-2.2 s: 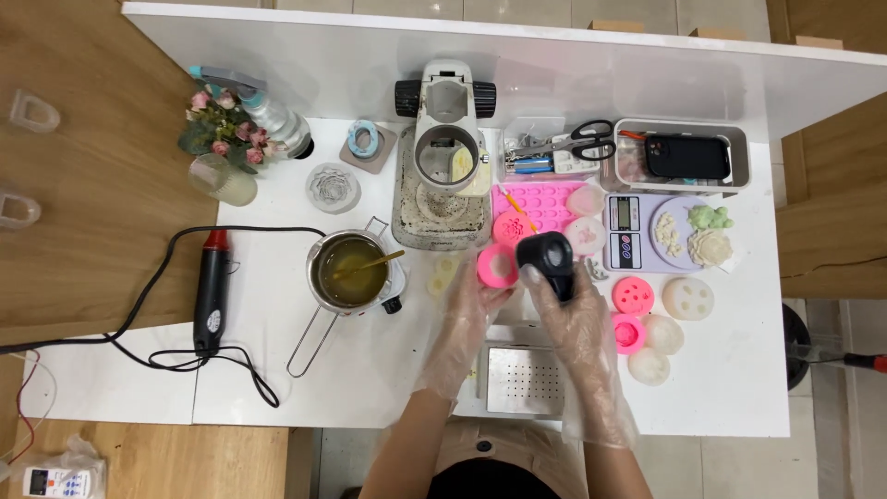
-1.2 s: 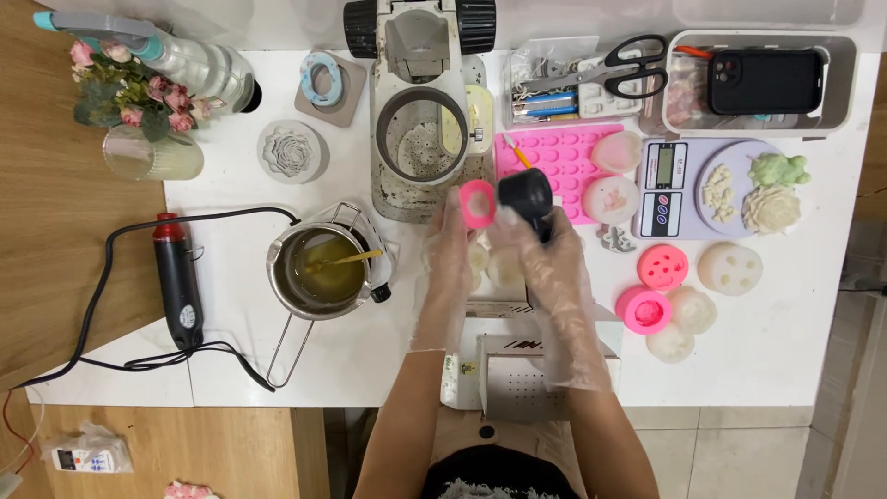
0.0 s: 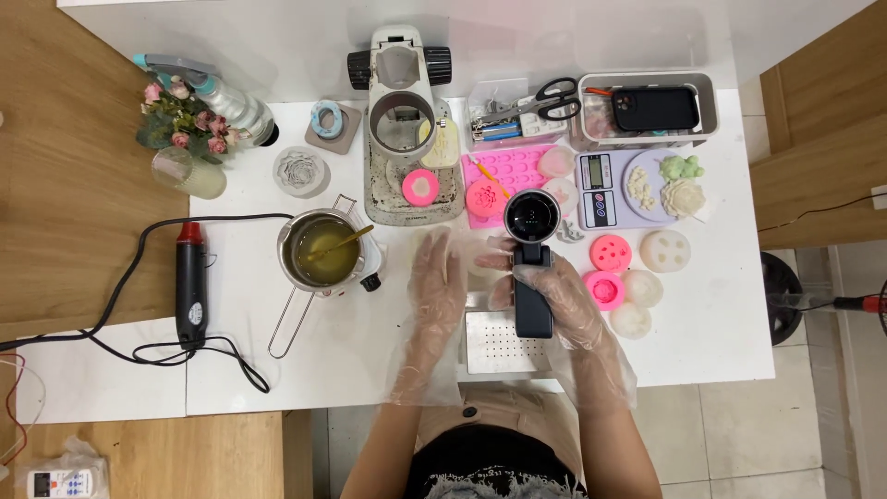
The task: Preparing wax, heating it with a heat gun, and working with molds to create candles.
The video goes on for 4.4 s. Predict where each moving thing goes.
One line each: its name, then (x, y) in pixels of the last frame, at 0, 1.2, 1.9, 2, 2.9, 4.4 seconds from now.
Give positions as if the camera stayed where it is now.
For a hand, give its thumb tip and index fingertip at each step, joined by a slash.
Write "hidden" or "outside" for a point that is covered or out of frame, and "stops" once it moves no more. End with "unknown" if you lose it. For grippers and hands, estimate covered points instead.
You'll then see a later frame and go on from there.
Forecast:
black handheld device with round head: (532, 261) (637, 211) (604, 97) (608, 88) (600, 103) (600, 103)
round coral-pink flower mold: (485, 198) (485, 198) (485, 198) (485, 198) (481, 184) (495, 334)
left hand: (455, 254)/(443, 234) (455, 286)/(448, 265) (468, 283)/(458, 259) (470, 284)/(460, 261) (458, 314)/(446, 289) (248, 349)/(237, 326)
right hand: (523, 270)/(496, 243) (623, 212)/(623, 212) (592, 118)/(614, 115) (594, 117)/(621, 109) (485, 206)/(498, 156) (473, 373)/(525, 324)

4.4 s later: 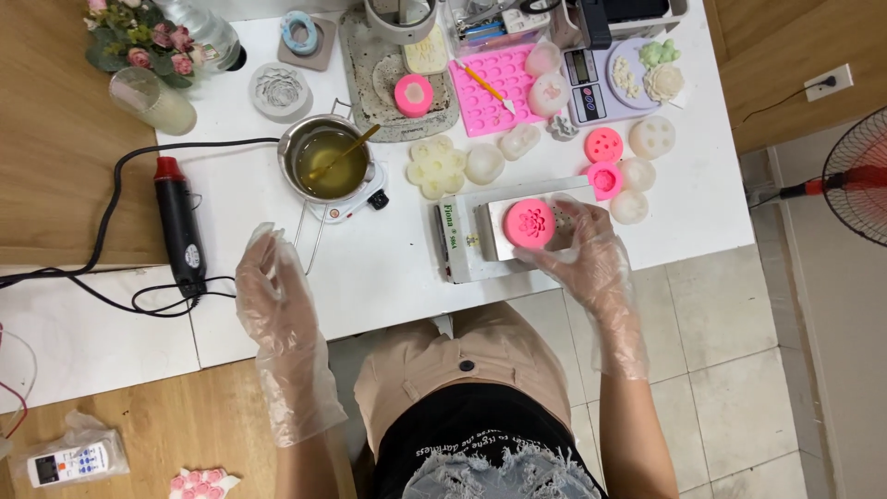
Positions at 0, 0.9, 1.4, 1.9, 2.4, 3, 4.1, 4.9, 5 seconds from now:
round coral-pink flower mold: (529, 223) (535, 203) stops
black heat gun with red nozzle: (179, 229) (179, 229) (179, 229) (179, 229) (179, 229) (165, 221) (309, 287) (639, 145) (645, 143)
left hand: (290, 252)/(271, 233) (643, 309)/(632, 305) (572, 241)/(526, 176) (559, 236)/(508, 176) (191, 280)/(152, 284) (198, 252)/(168, 280) (193, 370)/(142, 337) (379, 257)/(395, 224) (393, 259)/(410, 226)
right hand: (519, 257)/(563, 201) (646, 155)/(707, 138) (737, 147)/(733, 137) (650, 103)/(657, 87) (589, 80)/(596, 59) (553, 166)/(567, 148) (341, 313)/(254, 271) (631, 116)/(684, 105) (639, 116)/(700, 101)

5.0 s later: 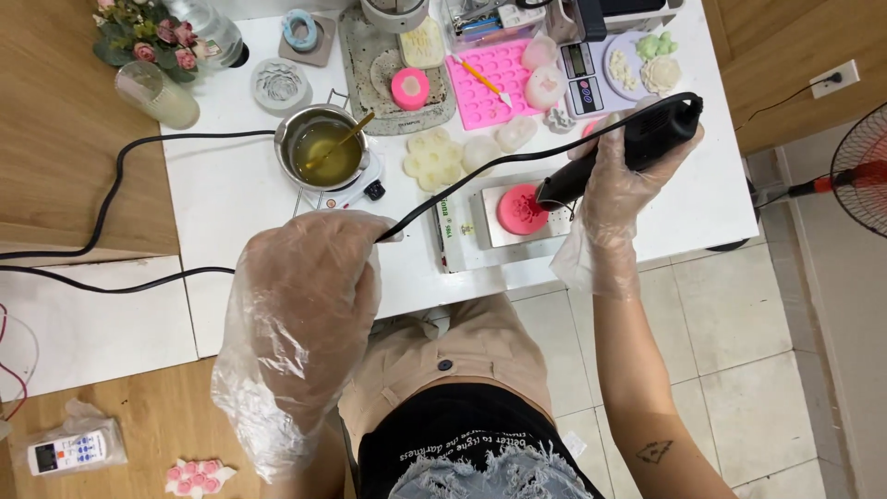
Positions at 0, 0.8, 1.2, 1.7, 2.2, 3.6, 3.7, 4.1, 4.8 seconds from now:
black heat gun with red nozzle: (619, 150) (632, 149) (640, 148) (642, 146) (640, 146) (629, 153) (628, 155) (621, 162) (610, 163)
left hand: (366, 253)/(381, 219) (339, 242)/(337, 222) (339, 236)/(333, 213) (335, 236)/(323, 217) (336, 234)/(323, 211) (331, 239)/(317, 221) (327, 240)/(316, 221) stops
right hand: (610, 122)/(667, 107) (635, 118)/(699, 107) (645, 126)/(715, 126) (651, 122)/(718, 116) (649, 125)/(720, 122) (632, 129)/(698, 126) (630, 128)/(681, 127) (619, 133)/(674, 127) (610, 130)/(659, 122)

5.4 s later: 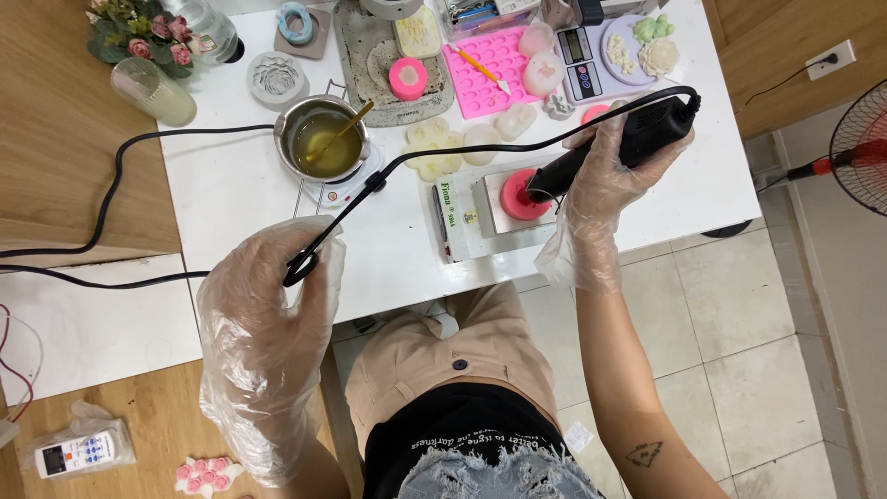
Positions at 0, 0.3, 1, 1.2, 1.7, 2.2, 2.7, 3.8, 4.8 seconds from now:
black heat gun with red nozzle: (613, 150) (610, 149) (535, 143) (547, 147) (544, 149) (566, 146) (562, 141) (594, 150) (623, 134)
left hand: (333, 245)/(321, 225) (332, 247)/(320, 226) (287, 249)/(264, 236) (291, 247)/(269, 236) (300, 248)/(274, 238) (302, 246)/(280, 238) (307, 246)/(281, 239) (320, 255)/(302, 238) (330, 237)/(316, 218)
right hand: (615, 115)/(669, 104) (611, 114)/(662, 104) (498, 135)/(537, 103) (509, 139)/(551, 101) (504, 147)/(548, 103) (527, 136)/(573, 107) (523, 125)/(573, 103) (574, 123)/(631, 110) (606, 116)/(652, 92)

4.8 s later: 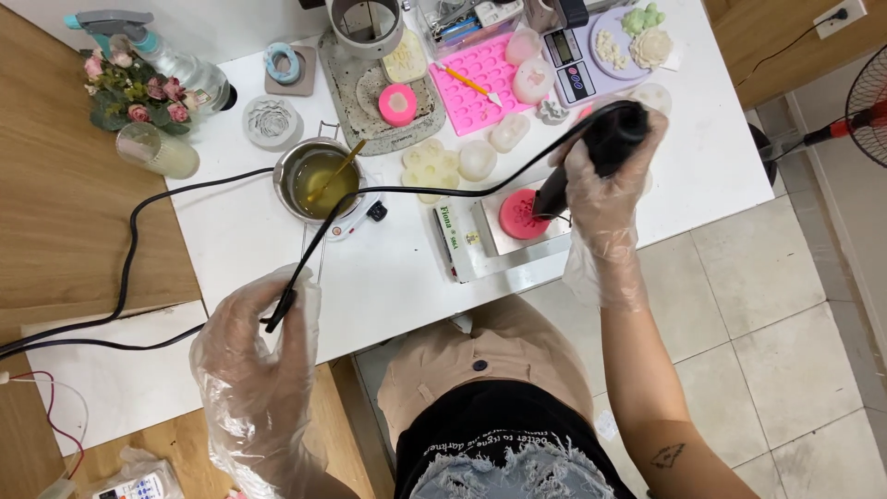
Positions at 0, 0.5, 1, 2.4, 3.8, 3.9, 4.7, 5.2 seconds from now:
black heat gun with red nozzle: (593, 155) (594, 135) (588, 90) (354, 268) (184, 264) (195, 264) (198, 270) (198, 270)
steel melting pot with wire handle: (317, 180) (317, 180) (317, 180) (317, 180) (317, 180) (317, 180) (308, 198) (326, 202)
gold stirring spoon: (341, 166) (341, 166) (341, 166) (341, 166) (341, 166) (341, 166) (331, 183) (334, 179)
left hand: (307, 293)/(291, 279) (327, 284)/(308, 268) (342, 273)/(322, 264) (212, 358)/(204, 339) (199, 369)/(174, 377) (191, 377)/(155, 387) (281, 257)/(324, 270) (340, 267)/(344, 299)
right hand: (573, 141)/(619, 111) (557, 144)/(601, 102) (553, 104)/(583, 57) (363, 314)/(308, 310) (242, 308)/(233, 264) (258, 314)/(248, 268) (339, 163)/(359, 148) (335, 163)/(334, 157)

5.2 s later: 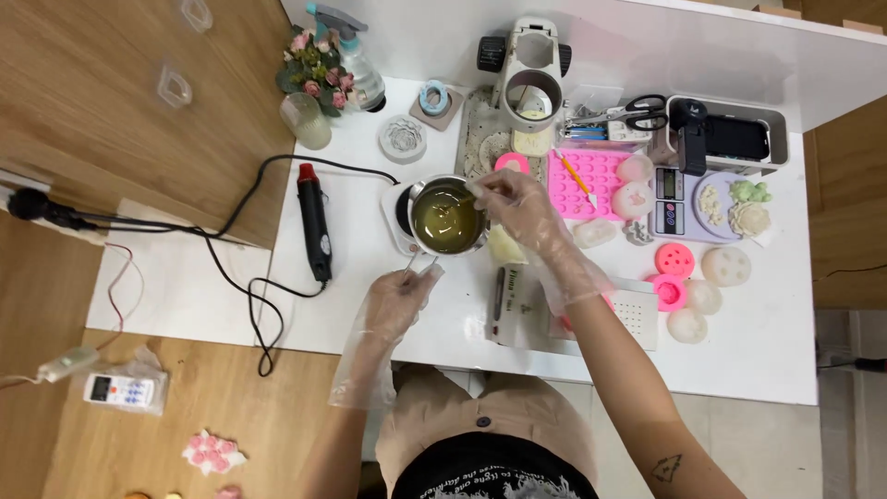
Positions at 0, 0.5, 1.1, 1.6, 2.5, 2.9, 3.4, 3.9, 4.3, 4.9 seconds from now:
steel melting pot with wire handle: (448, 216) (519, 259) (541, 291) stops
gold stirring spoon: (468, 202) (565, 239) (586, 259) stops
left hand: (439, 272)/(426, 299) (548, 343)/(535, 382) (575, 366)/(564, 401) (575, 368)/(554, 392) stops
right hand: (478, 191)/(476, 186) (620, 211)/(595, 228) (630, 226)/(611, 251) (627, 224)/(608, 250) (615, 223)/(602, 247) stops

